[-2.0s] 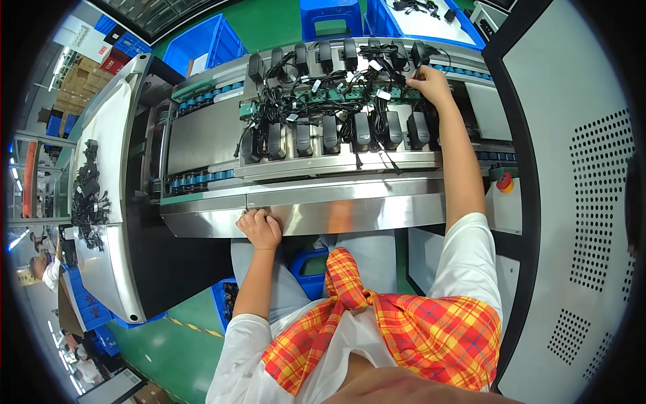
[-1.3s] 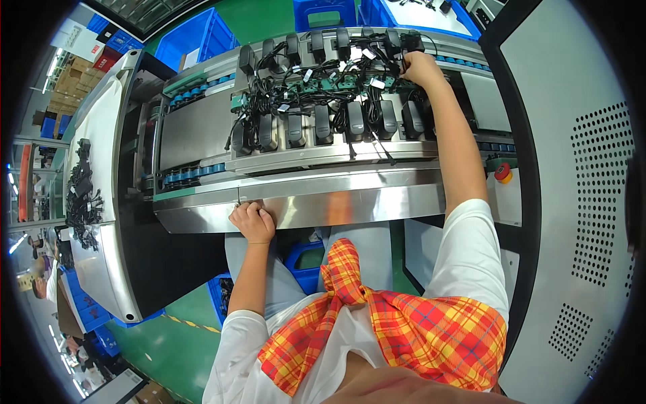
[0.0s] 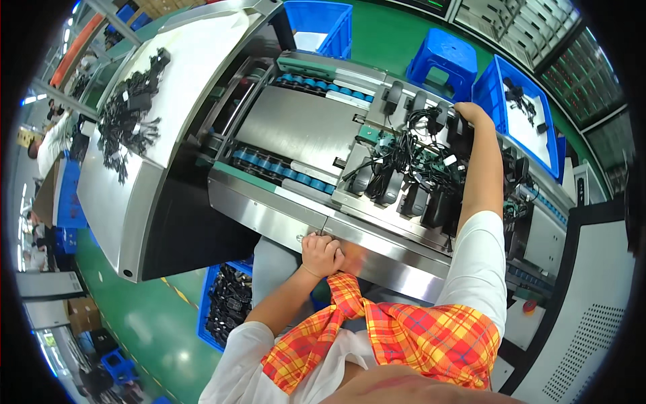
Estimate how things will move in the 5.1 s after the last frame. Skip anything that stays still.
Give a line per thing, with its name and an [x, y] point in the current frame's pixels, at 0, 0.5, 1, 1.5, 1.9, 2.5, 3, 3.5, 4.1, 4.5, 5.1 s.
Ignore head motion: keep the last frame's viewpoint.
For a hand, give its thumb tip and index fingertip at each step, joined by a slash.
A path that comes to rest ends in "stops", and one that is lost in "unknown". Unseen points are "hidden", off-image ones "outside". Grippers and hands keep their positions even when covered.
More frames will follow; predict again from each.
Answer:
metal test tray loaded with black adapters: [426, 162] [433, 161] [443, 184] [450, 210] [353, 264] [342, 250] [331, 255] [337, 265] [334, 254] [335, 256] [356, 247]
left hand: [337, 250]/[335, 244] [339, 246]/[337, 242] [339, 148]/[339, 138] [347, 184]/[343, 168] [230, 276]/[238, 254] [252, 314]/[261, 304] [324, 346]/[326, 328] [335, 351]/[324, 331] [254, 339]/[261, 327] [279, 292]/[288, 296] [275, 304]/[282, 304]
right hand: [455, 108]/[457, 114] [477, 89]/[482, 92] [510, 83]/[518, 84] [549, 107]/[557, 111] [385, 122]/[415, 115] [316, 150]/[335, 137] [299, 150]/[320, 141] [307, 148]/[321, 140] [282, 186]/[298, 179] [295, 202]/[313, 192] [430, 164]/[427, 155]

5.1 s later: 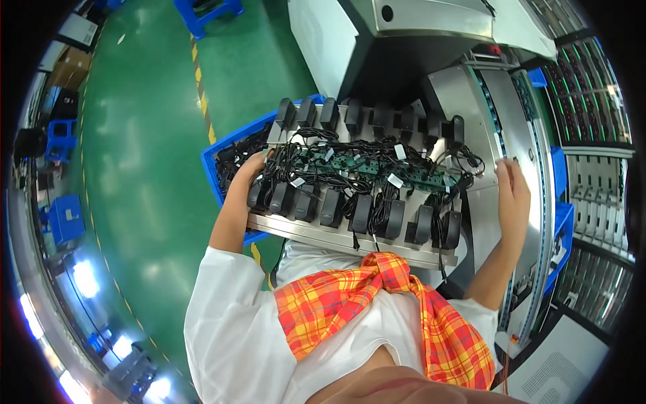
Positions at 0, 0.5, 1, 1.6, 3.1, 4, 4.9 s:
metal test tray loaded with black adapters: [361, 172] [346, 173] [268, 186] [259, 162] [248, 151] [206, 116] [206, 116]
metal socket tray with green strip: hidden hidden hidden hidden hidden [411, 12] [436, 17]
left hand: [274, 148]/[275, 155] [252, 159]/[259, 170] [202, 214]/[215, 219] [199, 187]/[204, 199] [312, 139]/[314, 133] [392, 1]/outside [399, 18]/[403, 17]
right hand: [501, 165]/[498, 162] [452, 179]/[434, 180] [331, 144]/[323, 149] [322, 130]/[320, 130] [364, 209]/[359, 203] [453, 229]/[455, 232] [351, 163]/[350, 158]

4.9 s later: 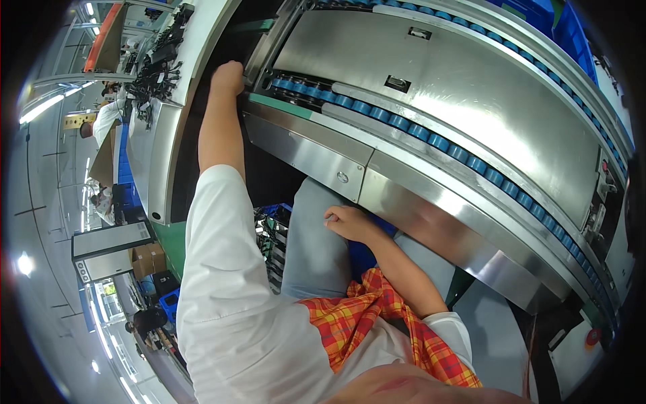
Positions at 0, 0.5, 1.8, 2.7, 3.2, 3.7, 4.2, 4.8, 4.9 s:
metal socket tray with green strip: [252, 35] [290, 37] [407, 83] [467, 111] stops
black power adapter with cord: hidden hidden hidden hidden hidden hidden hidden [106, 106] [112, 94]
black power adapter with cord: hidden hidden hidden hidden hidden hidden hidden [122, 99] [129, 84]
left hand: [234, 79]/[237, 73] [301, 90]/[302, 86] [363, 169]/[350, 145] [190, 88]/[184, 68] [147, 100]/[144, 98] [106, 99]/[106, 94] [78, 100]/[81, 100] [59, 122]/[63, 114] [66, 111]/[71, 102]
right hand: [327, 224]/[329, 218] [342, 215]/[343, 213] [344, 220]/[351, 215] [369, 222]/[372, 220] [379, 229]/[386, 221] [377, 231]/[383, 222] [375, 229]/[381, 220] [368, 228]/[375, 217] [371, 227]/[380, 220]

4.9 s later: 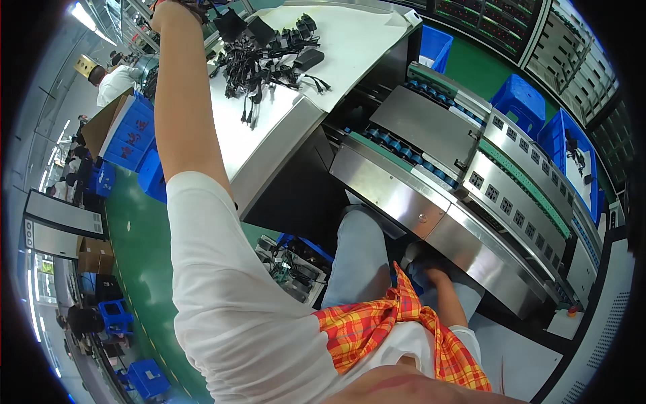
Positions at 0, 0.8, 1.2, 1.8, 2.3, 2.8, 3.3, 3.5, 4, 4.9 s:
black power adapter with cord: [230, 25] [502, 284] [497, 257] [451, 217] [451, 285] [476, 296] [504, 251] [487, 182] [465, 176] [481, 171]
black power adapter with cord: [260, 31] [421, 216] [471, 308] [488, 316] [459, 295] [466, 302] [494, 314] [488, 311] [484, 301] [496, 195]
black power adapter with cord: hidden [433, 323] [463, 335] [474, 342] [448, 324] [453, 325] [479, 337] [474, 335] [475, 326] [510, 221]
left hand: outside [484, 248]/[485, 247] [484, 245]/[485, 243] [438, 206]/[441, 191] [463, 266]/[452, 262] [479, 274]/[479, 275] [498, 255]/[509, 238] [496, 178]/[497, 170] [479, 155]/[477, 148] [465, 205]/[466, 200]
right hand: [421, 267]/[425, 262] [427, 300]/[438, 278] [478, 318]/[472, 298] [489, 324]/[481, 315] [464, 301]/[452, 291] [470, 304]/[471, 293] [501, 319]/[499, 307] [496, 316]/[495, 303] [493, 303]/[495, 287] [502, 192]/[505, 186]

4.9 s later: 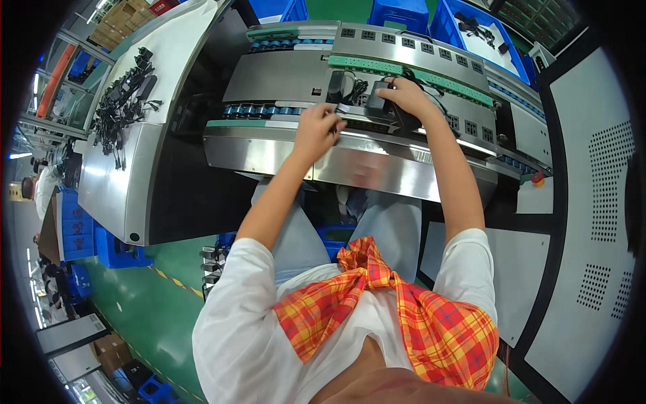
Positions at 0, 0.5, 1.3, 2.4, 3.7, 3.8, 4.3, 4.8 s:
black power adapter with cord: [378, 98] [374, 95] [373, 97] [365, 92] hidden hidden hidden hidden
black power adapter with cord: [406, 115] [400, 94] [392, 108] [409, 94] [392, 92] [392, 92] [392, 92] hidden
left hand: [341, 123]/[339, 119] [338, 137]/[339, 129] [356, 85]/[358, 76] [370, 96]/[372, 83] [367, 93]/[371, 80] [367, 94]/[370, 81] [372, 90]/[374, 77] [270, 93]/[277, 80]
right hand: [380, 91]/[386, 84] [373, 82]/[386, 80] [365, 82]/[378, 83] [406, 71]/[399, 68] [399, 78]/[404, 67] [409, 80]/[414, 68] [409, 77]/[413, 68] [375, 89]/[389, 71]

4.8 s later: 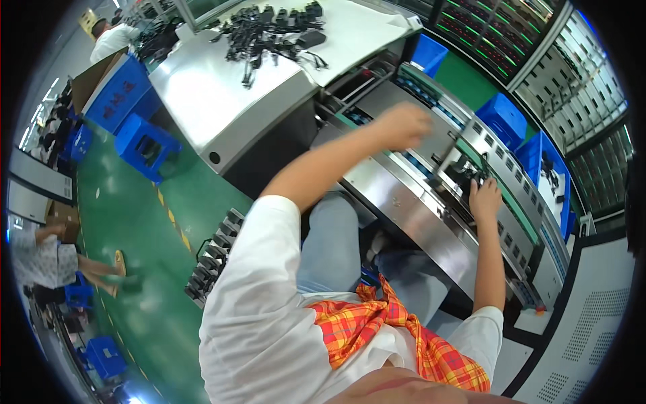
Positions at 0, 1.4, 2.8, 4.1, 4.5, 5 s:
black power adapter with cord: hidden [313, 9] [437, 289] [484, 205] [477, 202] [478, 217]
black power adapter with cord: hidden outside [425, 312] [420, 314] [423, 315] [430, 324]
left hand: [417, 137]/[429, 133] outside [443, 302]/[440, 283] [497, 205]/[496, 201] [491, 196]/[489, 191] [494, 205]/[497, 195]
right hand: [472, 184]/[487, 177] [457, 181]/[474, 169] [451, 287]/[437, 279] [434, 305]/[431, 303] [437, 305]/[433, 303] [444, 314]/[442, 311]

